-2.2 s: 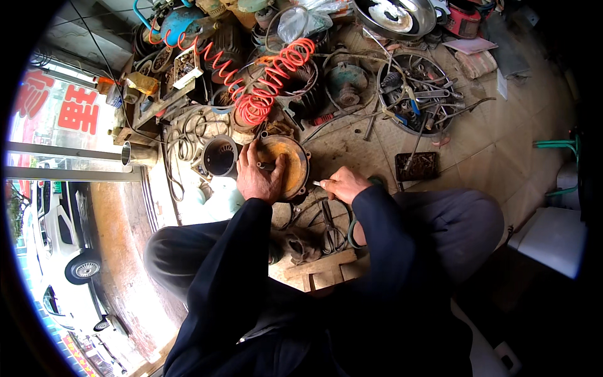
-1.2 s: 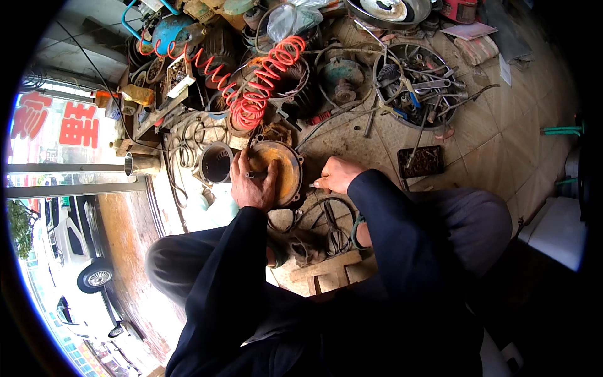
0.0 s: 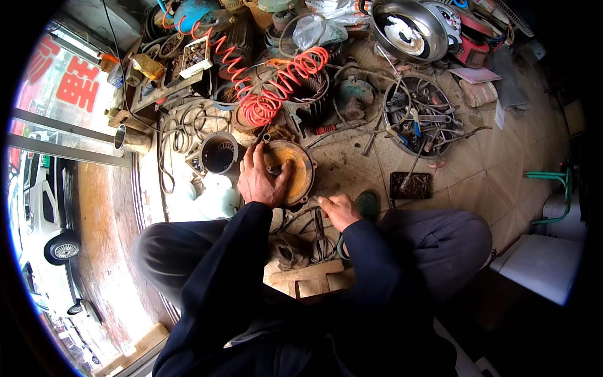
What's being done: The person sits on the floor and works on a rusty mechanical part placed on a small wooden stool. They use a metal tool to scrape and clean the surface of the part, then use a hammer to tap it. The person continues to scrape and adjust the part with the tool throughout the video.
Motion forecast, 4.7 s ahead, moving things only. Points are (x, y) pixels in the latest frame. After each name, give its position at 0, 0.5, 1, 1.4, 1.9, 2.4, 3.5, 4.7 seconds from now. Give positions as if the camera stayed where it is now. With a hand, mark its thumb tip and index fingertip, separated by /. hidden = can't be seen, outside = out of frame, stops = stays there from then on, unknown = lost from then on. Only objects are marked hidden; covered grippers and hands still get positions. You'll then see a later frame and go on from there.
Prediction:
right hand: (320, 198)/(327, 215) (319, 202)/(324, 219) (311, 209)/(308, 226) (321, 200)/(326, 214) (316, 203)/(319, 219) (315, 207)/(315, 223) (313, 199)/(317, 215) (318, 201)/(319, 215)

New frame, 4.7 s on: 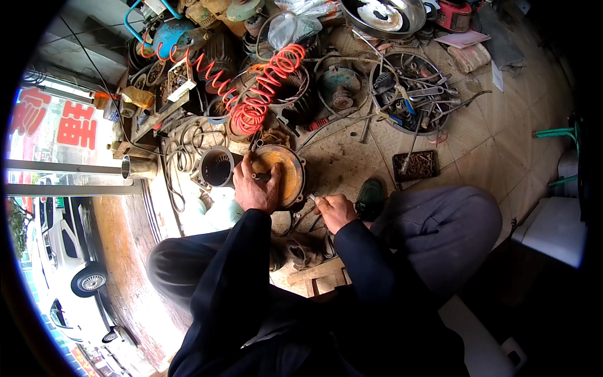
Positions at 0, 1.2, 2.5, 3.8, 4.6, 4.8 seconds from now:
right hand: (317, 198)/(321, 212) (324, 194)/(331, 211) (315, 199)/(318, 216) (303, 203)/(299, 211) (310, 200)/(315, 216) (311, 201)/(312, 218)

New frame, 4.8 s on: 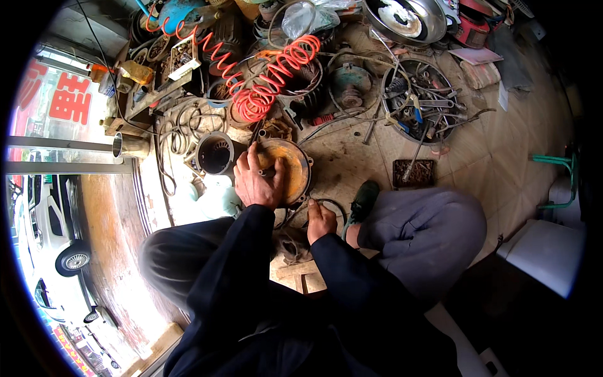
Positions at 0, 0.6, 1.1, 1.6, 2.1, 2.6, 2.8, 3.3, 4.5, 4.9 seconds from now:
small steel ring wrench: (310, 200) (325, 192) (375, 181) (364, 183) (353, 149) (337, 163) (332, 161) (324, 162) (322, 161) (309, 131)
left hand: (278, 161)/(253, 144) (277, 170)/(238, 148) (322, 239)/(317, 233) (337, 234)/(333, 229) (335, 227)/(333, 224) (310, 211)/(312, 211) (258, 195)/(263, 191) (245, 178)/(242, 176) (262, 168)/(258, 161) (264, 190)/(254, 189)
right hand: (310, 199)/(309, 216) (327, 194)/(328, 212) (365, 187)/(366, 193) (361, 186)/(359, 196) (352, 153)/(357, 165) (330, 164)/(335, 173) (323, 167)/(330, 174) (309, 173)/(317, 176) (307, 172)/(317, 180) (300, 142)/(313, 144)

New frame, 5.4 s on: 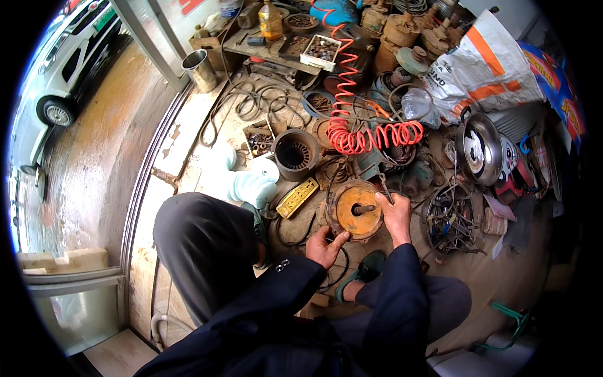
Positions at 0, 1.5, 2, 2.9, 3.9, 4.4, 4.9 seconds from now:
rusty motor with round flange and shaft: (357, 210) (359, 211) (345, 203) (378, 226) (351, 208) stops
small steel ring wrench: (386, 188) (402, 209) (382, 235) (338, 251) (337, 246) stops
black power cable: (300, 241) (300, 241) (318, 237) (410, 245) (378, 205) stops
left hand: (345, 234)/(339, 233) (334, 199)/(330, 192) (319, 221)/(320, 202) (383, 227)/(383, 219) (352, 189)/(344, 174) (351, 186)/(339, 185) (351, 183)/(340, 180)
right hand: (378, 195)/(392, 208) (397, 214)/(392, 224) (370, 238)/(363, 241) (336, 251)/(327, 265) (338, 247)/(331, 257) (336, 249)/(321, 256) (335, 243)/(320, 251)

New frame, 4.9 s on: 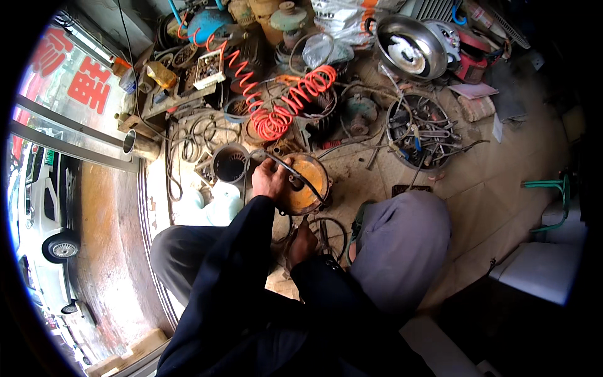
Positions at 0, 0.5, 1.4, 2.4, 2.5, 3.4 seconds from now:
rusty motor with round flange and shaft: (300, 184) (291, 189) (287, 192) (286, 197) (286, 197) (297, 188)
small steel ring wrench: (305, 220) (319, 225) (311, 220) (306, 223) (306, 224) (335, 186)
left hand: (286, 160)/(281, 163) (266, 175)/(265, 187) (273, 175)/(264, 173) (263, 177)/(263, 184) (263, 176)/(263, 184) (271, 176)/(274, 179)
right hand: (305, 220)/(296, 235) (321, 225)/(324, 240) (311, 218)/(309, 230) (308, 223)/(297, 224) (308, 223)/(297, 223) (322, 191)/(326, 201)

